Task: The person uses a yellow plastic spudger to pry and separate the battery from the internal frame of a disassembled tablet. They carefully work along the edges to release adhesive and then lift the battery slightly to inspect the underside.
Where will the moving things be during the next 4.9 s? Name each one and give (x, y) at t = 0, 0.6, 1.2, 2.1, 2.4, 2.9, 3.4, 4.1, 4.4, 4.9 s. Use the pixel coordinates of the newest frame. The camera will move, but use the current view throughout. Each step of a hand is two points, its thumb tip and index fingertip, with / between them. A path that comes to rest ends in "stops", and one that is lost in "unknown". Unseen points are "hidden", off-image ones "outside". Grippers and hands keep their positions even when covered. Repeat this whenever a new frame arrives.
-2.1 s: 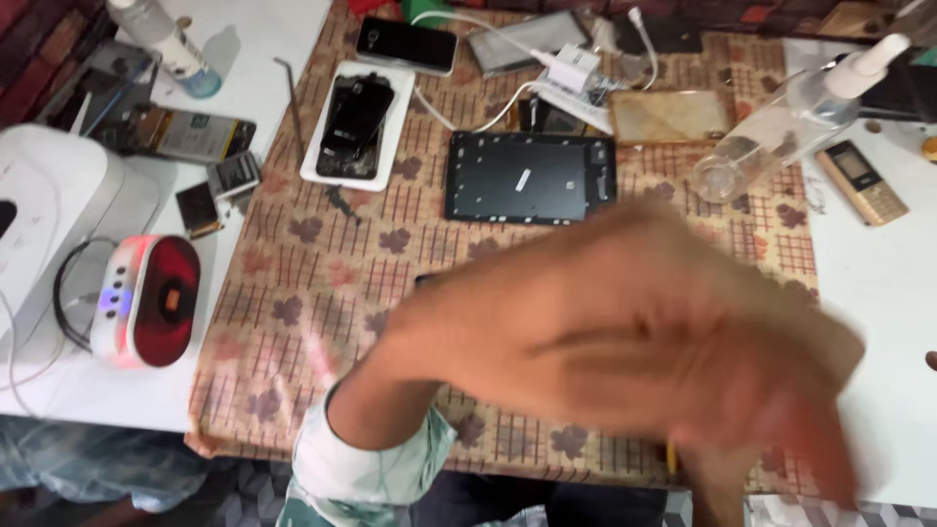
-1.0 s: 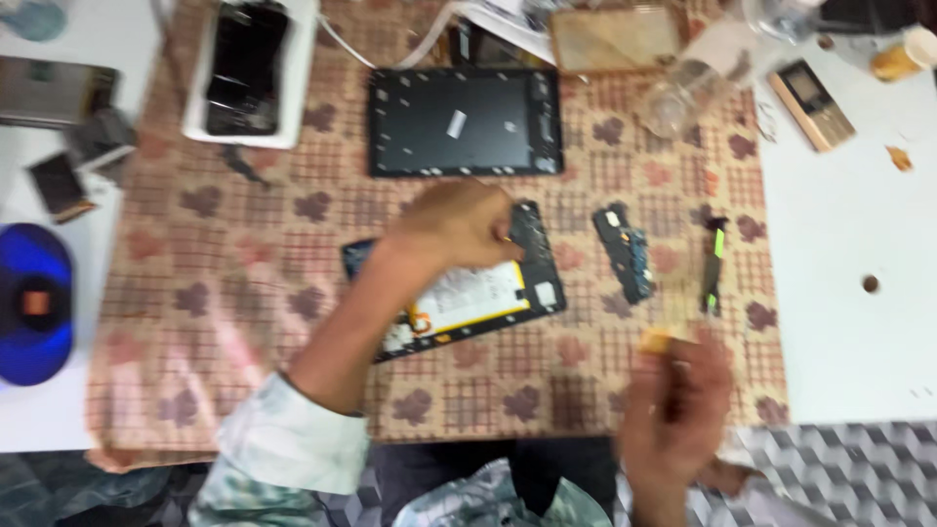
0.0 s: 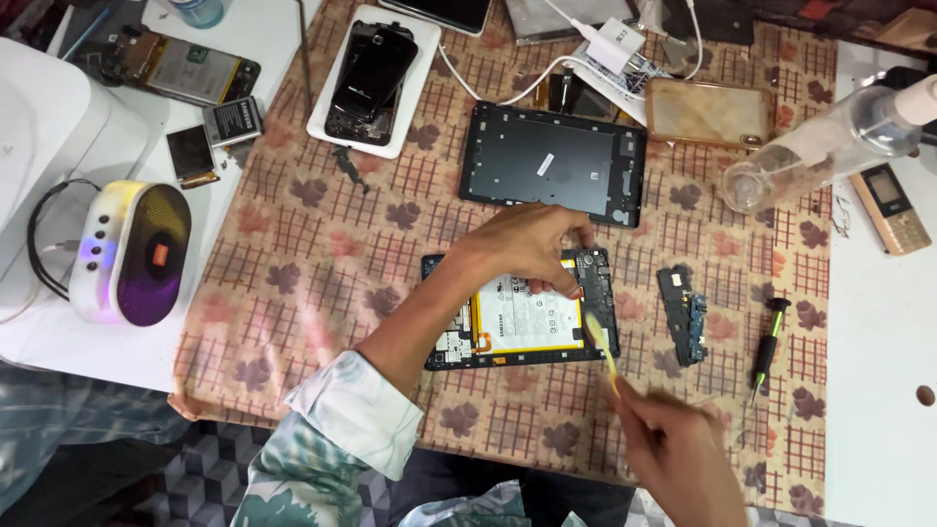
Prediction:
yellow plastic brush tool: (609, 363) (610, 363) (610, 375) (602, 332) (588, 341) (600, 321) (605, 345) (619, 339) (603, 334) (600, 329)
left hand: (571, 300)/(582, 251) (571, 298)/(580, 249) (569, 298)/(584, 251) (562, 295)/(587, 250) (573, 266)/(586, 255) (585, 267)/(585, 254) (580, 269)/(589, 250) (581, 302)/(574, 251) (569, 297)/(575, 250) (563, 295)/(575, 249)
right hand: (620, 414)/(610, 381) (614, 412)/(610, 377) (622, 427)/(613, 398) (610, 386)/(602, 351) (593, 392)/(586, 356) (610, 383)/(608, 346) (611, 395)/(605, 360) (632, 386)/(630, 342) (612, 401)/(612, 345) (607, 387)/(603, 339)

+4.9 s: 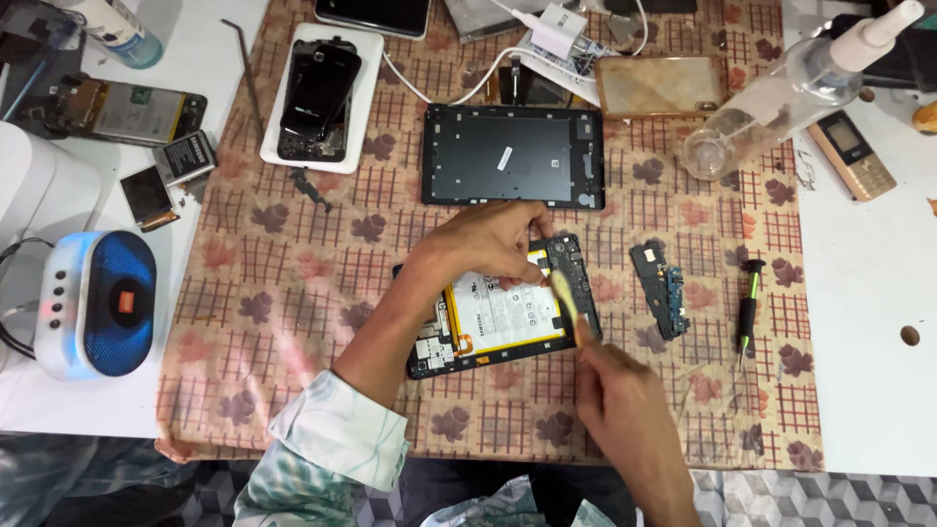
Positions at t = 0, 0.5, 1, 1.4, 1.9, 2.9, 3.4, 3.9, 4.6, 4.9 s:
yellow plastic brush tool: (574, 313) (572, 314) (586, 327) (586, 354) (586, 367) (617, 367) (593, 383) (610, 361) (594, 350) (599, 348)
right hand: (587, 370)/(578, 323) (594, 370)/(581, 324) (605, 379)/(593, 330) (602, 416)/(592, 353) (596, 431)/(591, 369) (627, 431)/(618, 394) (622, 447)/(607, 406) (648, 386)/(626, 365) (636, 348)/(626, 350) (641, 352)/(624, 349)

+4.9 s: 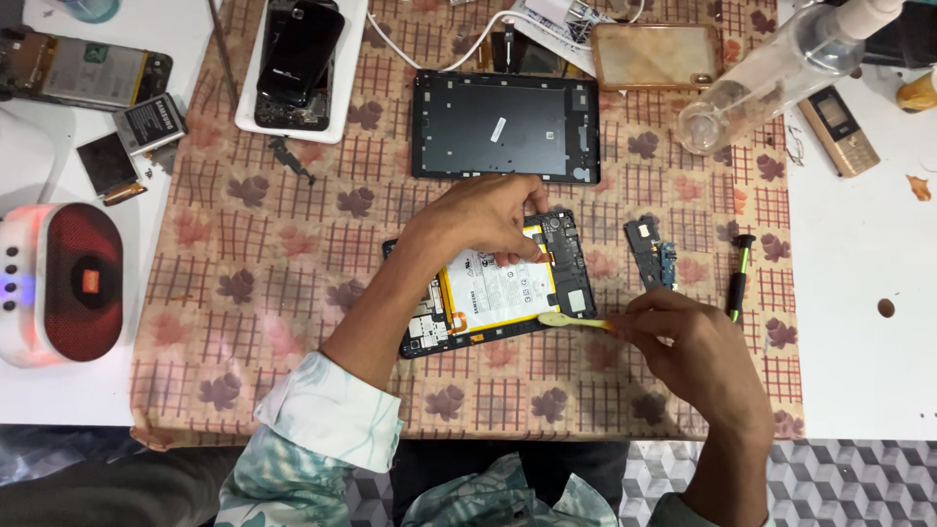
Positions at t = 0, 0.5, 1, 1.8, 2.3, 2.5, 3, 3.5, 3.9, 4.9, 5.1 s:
yellow plastic brush tool: (597, 324) (610, 319) (592, 321) (600, 318) (607, 325) (597, 327) (603, 324) (606, 323) (600, 321) (599, 340) (573, 310)
right hand: (640, 327)/(623, 324) (634, 324)/(625, 314) (627, 326)/(616, 319) (635, 326)/(621, 310) (632, 335)/(624, 323) (634, 342)/(616, 324) (630, 330)/(626, 321) (646, 325)/(625, 323) (626, 328)/(617, 312) (620, 370)/(611, 354) (579, 356)/(580, 340)

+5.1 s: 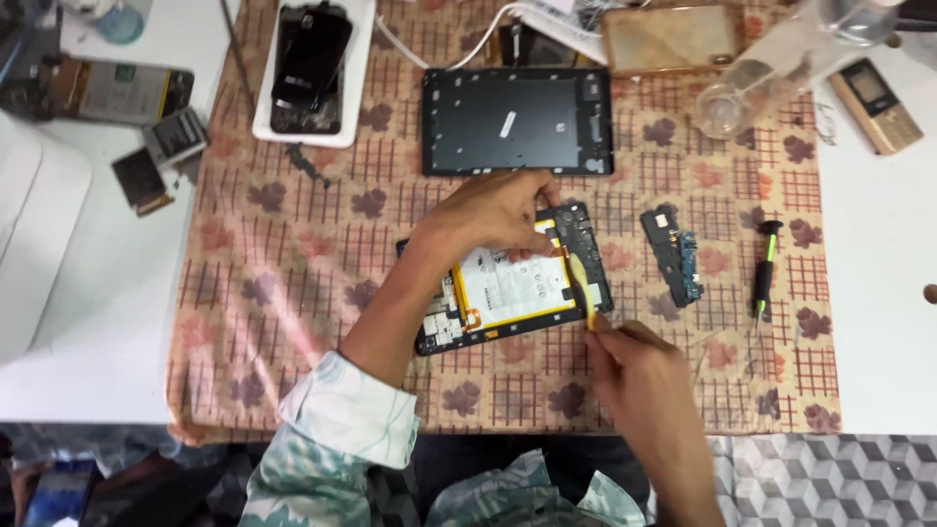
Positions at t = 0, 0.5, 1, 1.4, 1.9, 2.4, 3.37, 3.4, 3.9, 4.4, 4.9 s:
yellow plastic brush tool: (587, 300) (592, 313) (607, 325) (584, 305) (586, 308) (588, 310) (608, 314) (603, 306) (614, 305) (618, 323) (623, 313)
right hand: (594, 347)/(595, 330) (601, 363)/(601, 341) (612, 361)/(613, 327) (609, 363)/(601, 347) (606, 372)/(598, 345) (607, 380)/(595, 322) (620, 370)/(612, 327) (621, 370)/(613, 327) (623, 359)/(615, 320) (627, 376)/(620, 322) (632, 369)/(624, 323)

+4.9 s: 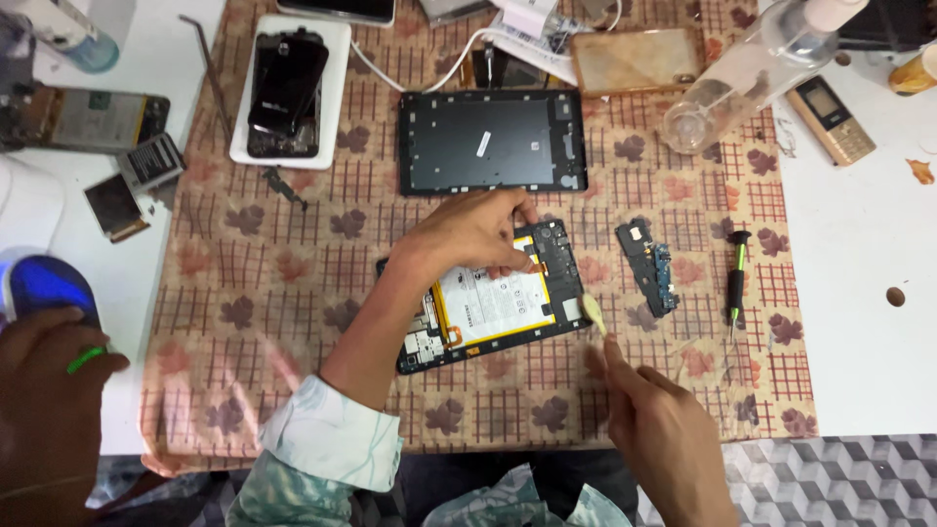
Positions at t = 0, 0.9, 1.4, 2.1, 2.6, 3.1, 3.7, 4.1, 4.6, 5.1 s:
yellow plastic brush tool: (602, 328) (587, 300) (604, 314) (613, 368) (630, 332) (620, 334) (617, 330) (603, 338) (607, 335) (576, 343)
right hand: (612, 384)/(604, 338) (602, 362)/(593, 314) (613, 355)/(608, 313) (636, 400)/(626, 360) (668, 357)/(627, 336) (678, 349)/(634, 332) (682, 344)/(634, 327) (647, 338)/(617, 326) (641, 343)/(613, 321) (622, 358)/(597, 332)

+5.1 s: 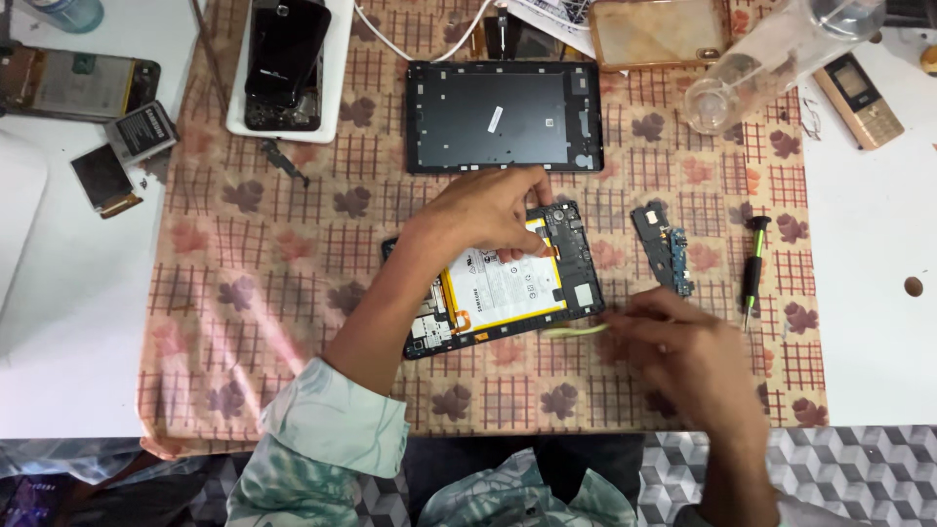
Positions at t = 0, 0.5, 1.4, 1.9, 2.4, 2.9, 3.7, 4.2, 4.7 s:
yellow plastic brush tool: (591, 329) (595, 324) (614, 312) (601, 326) (620, 323) (627, 321) (627, 327) (587, 334) (645, 324)
right hand: (639, 345)/(614, 318) (629, 330)/(617, 317) (633, 318)/(633, 312) (641, 325)/(639, 315) (646, 320)/(638, 307) (667, 326)/(658, 317) (646, 324)/(638, 311) (644, 332)/(638, 321) (668, 321)/(669, 307)

